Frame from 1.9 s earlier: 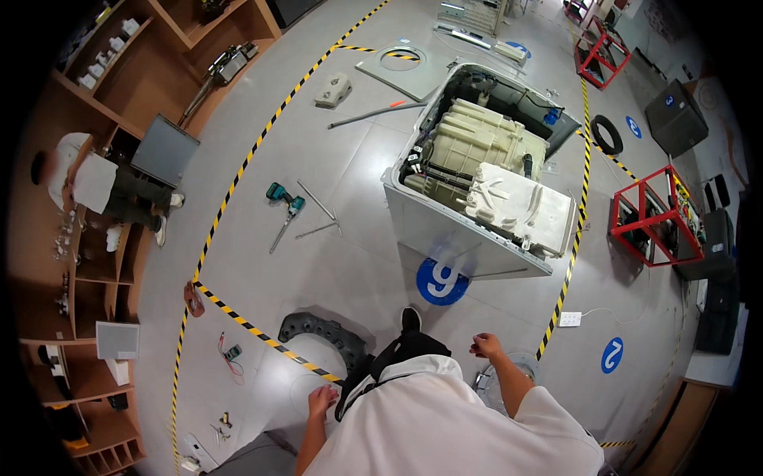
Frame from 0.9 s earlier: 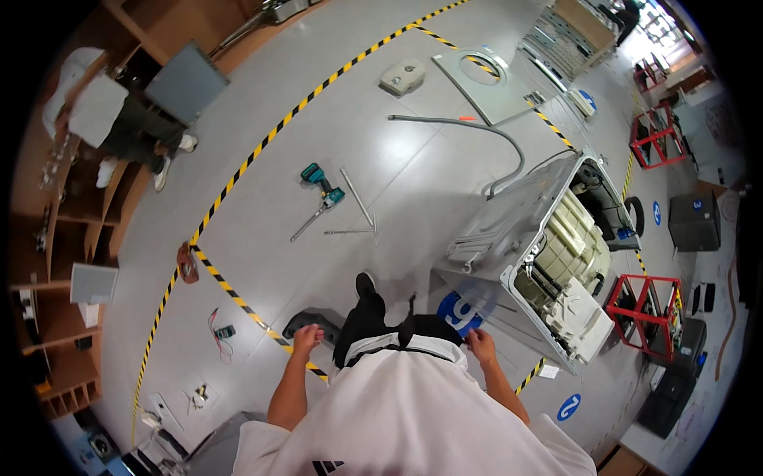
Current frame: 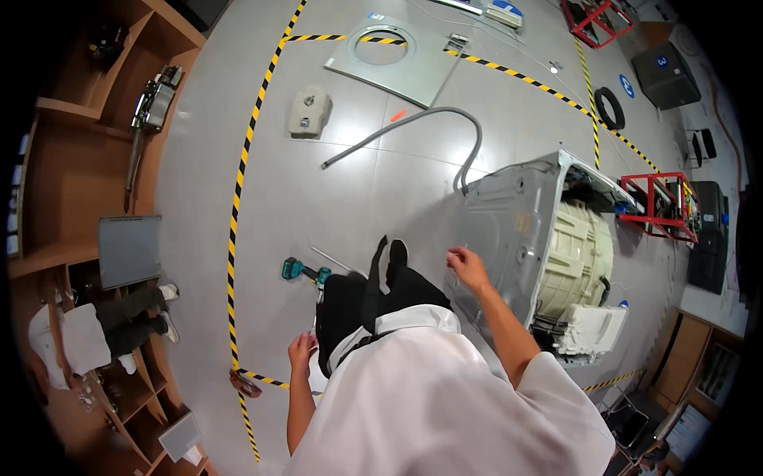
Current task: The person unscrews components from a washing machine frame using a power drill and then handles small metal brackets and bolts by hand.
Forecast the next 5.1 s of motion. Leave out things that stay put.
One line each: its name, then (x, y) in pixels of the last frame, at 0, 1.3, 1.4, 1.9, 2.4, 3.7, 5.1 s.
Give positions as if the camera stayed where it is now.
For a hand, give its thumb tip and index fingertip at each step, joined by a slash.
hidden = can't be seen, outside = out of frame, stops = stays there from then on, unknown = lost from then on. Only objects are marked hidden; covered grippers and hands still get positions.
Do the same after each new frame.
metal bolt with square plate: (309, 101) (309, 101) (309, 101) (309, 101) (314, 107) (282, 115) (281, 114)
left hand: (308, 337)/(314, 337) (216, 174)/(217, 180) (223, 157)/(223, 161) (295, 109)/(301, 106) (307, 115)/(314, 110) (287, 114)/(283, 123) (285, 115)/(285, 118)
right hand: (450, 258)/(450, 256) (372, 172)/(371, 179) (367, 171)/(367, 179) (278, 215)/(279, 226) (304, 203)/(303, 214) (291, 126)/(286, 131) (303, 123)/(301, 128)

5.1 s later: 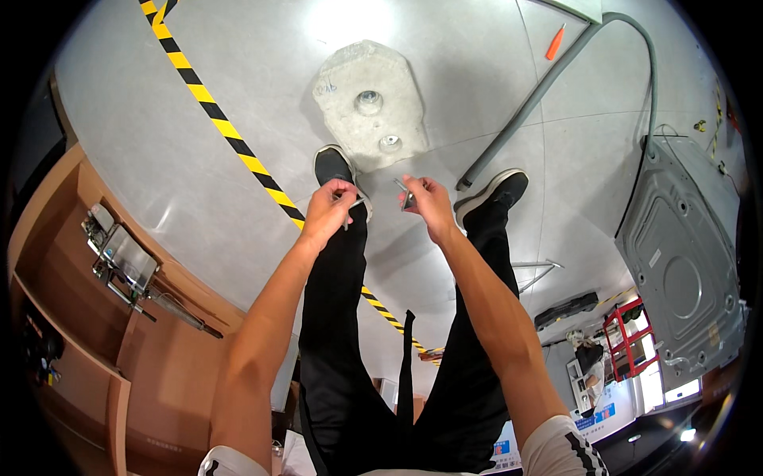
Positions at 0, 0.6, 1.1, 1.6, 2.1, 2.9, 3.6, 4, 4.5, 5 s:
metal bolt with square plate: (346, 205) (344, 183) (388, 203) (397, 222) (356, 162) (357, 126) (356, 129) (358, 124) (362, 117) (367, 111)
metal bolt with square plate: (408, 196) (414, 189) (439, 212) (457, 224) (429, 202) (386, 157) (392, 161) (386, 158) stops
left hand: (352, 193)/(355, 193) (336, 169)/(344, 165) (382, 206)/(392, 176) (392, 222)/(401, 199) (361, 169)/(359, 151) (352, 133)/(360, 123) (349, 136)/(362, 131) (350, 132)/(363, 126) (350, 124)/(367, 119) (356, 112)/(369, 103)
right hand: (407, 180)/(405, 187) (409, 167)/(405, 179) (436, 209)/(430, 196) (448, 222)/(441, 208) (415, 208)/(419, 197) (383, 164)/(379, 156) (389, 171)/(385, 163) (383, 165)/(378, 158) (382, 160)/(380, 153) (382, 162)/(385, 159)

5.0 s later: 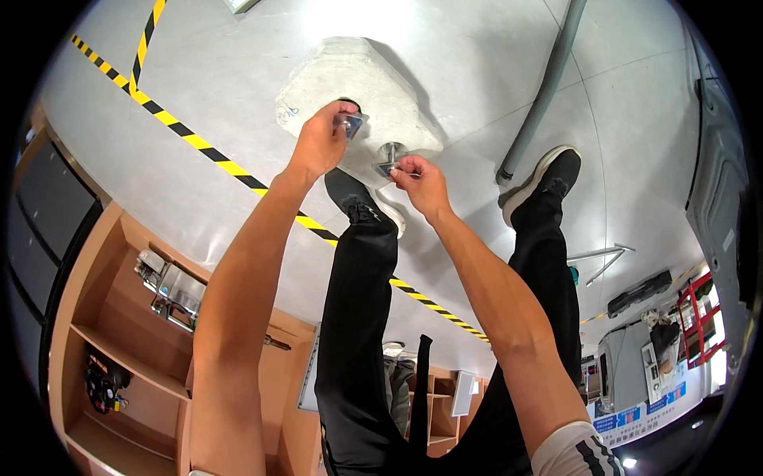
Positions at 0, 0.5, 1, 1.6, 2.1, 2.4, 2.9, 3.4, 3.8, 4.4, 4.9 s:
metal bolt with square plate: (349, 123) (343, 141) (368, 186) (388, 222) (375, 260) (378, 315) (390, 442) outside outside outside outside
metal bolt with square plate: (392, 167) (394, 167) (411, 184) (407, 224) (394, 262) (404, 326) (428, 398) outside outside outside outside
left hand: (338, 127)/(351, 111) (338, 144)/(343, 127) (357, 183)/(368, 165) (400, 207)/(401, 209) (367, 220)/(377, 244) (360, 278)/(377, 307) (364, 416)/(388, 438) outside unknown
right hand: (393, 172)/(397, 167) (400, 169)/(397, 163) (422, 185)/(414, 176) (408, 235)/(401, 211) (401, 294)/(390, 270) (417, 350)/(408, 334) (492, 399)/(490, 362) outside outside outside outside

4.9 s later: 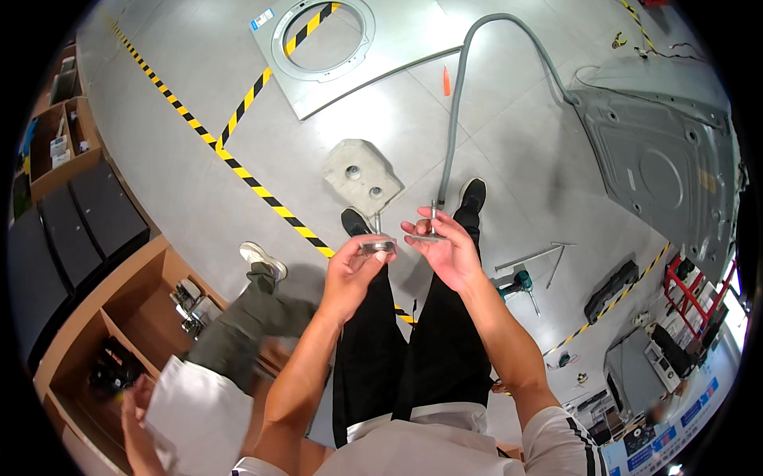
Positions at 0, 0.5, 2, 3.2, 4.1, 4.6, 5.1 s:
metal bolt with square plate: (378, 243) (376, 253) (520, 285) (612, 290) (571, 297) (544, 306) (561, 307)
metal bolt with square plate: (428, 232) (407, 246) (528, 269) (615, 286) (580, 300) (559, 312) (576, 316)
left hand: (381, 256)/(386, 241) (373, 269)/(381, 255) (514, 306)/(528, 285) (600, 305)/(615, 290) (573, 310)/(576, 293) (547, 324)/(544, 304) (564, 325)/(558, 304)
right hand: (438, 218)/(421, 212) (410, 243)/(397, 229) (537, 275)/(511, 252) (624, 297)/(609, 270) (601, 293)/(574, 277) (578, 293)/(553, 293) (596, 305)/(571, 299)

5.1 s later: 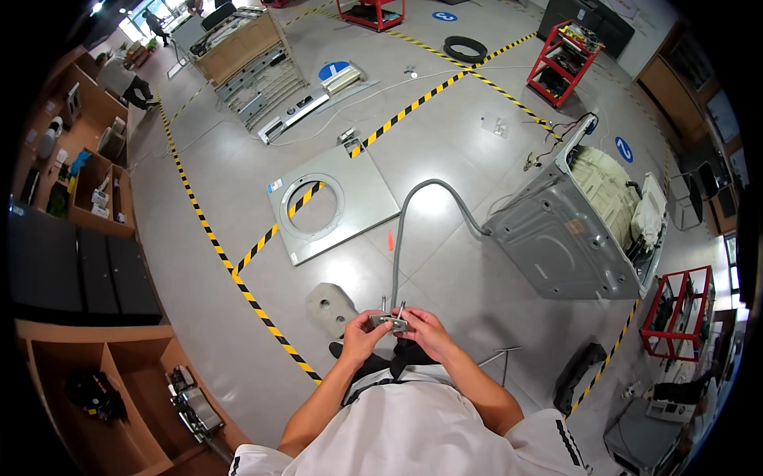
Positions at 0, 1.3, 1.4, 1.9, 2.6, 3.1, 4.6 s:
metal bolt with square plate: (385, 315) (387, 309) (387, 310) (382, 304) (309, 354) (296, 373) (264, 372)
metal bolt with square plate: (399, 321) (405, 310) (407, 311) (407, 317) (391, 326) (346, 338) (293, 377)
left hand: (389, 324)/(386, 316) (394, 321)/(394, 310) (395, 322)/(395, 309) (383, 316)/(384, 308) (305, 352)/(305, 347) (289, 372)/(289, 368) (260, 372)/(260, 367)
right hand: (406, 312)/(395, 314) (417, 308)/(404, 312) (417, 310)/(405, 312) (411, 317)/(407, 306) (393, 328)/(391, 316) (349, 340)/(346, 331) (297, 375)/(292, 368)

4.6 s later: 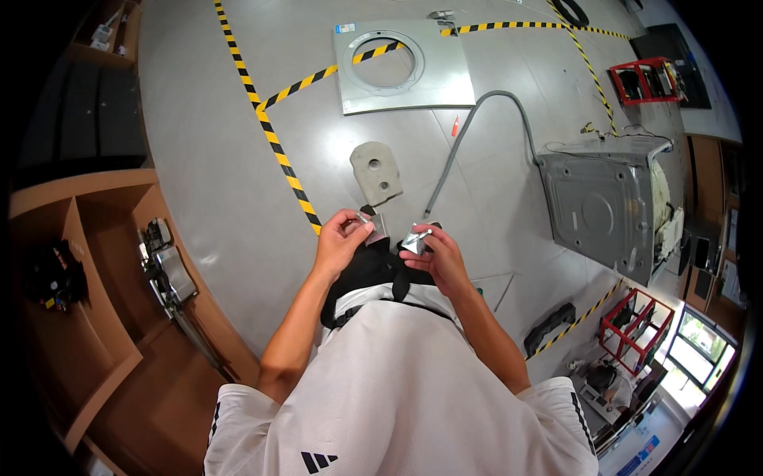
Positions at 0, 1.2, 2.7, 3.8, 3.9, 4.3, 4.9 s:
metal bolt with square plate: (373, 227) (459, 184) (577, 268) (642, 202) (644, 200) (642, 206) (652, 194)
metal bolt with square plate: (416, 240) (462, 189) (570, 275) (642, 244) (645, 240) (653, 241) (654, 237)
left hand: (369, 226)/(366, 219) (455, 192)/(458, 176) (572, 271)/(581, 264) (642, 203)/(642, 202) (643, 201)/(644, 199) (642, 206)/(642, 204) (651, 195)/(653, 192)
right hand: (427, 237)/(415, 228) (460, 191)/(458, 187) (571, 273)/(569, 268) (645, 241)/(642, 244) (647, 238)/(644, 239) (654, 239)/(653, 238) (655, 235)/(654, 235)

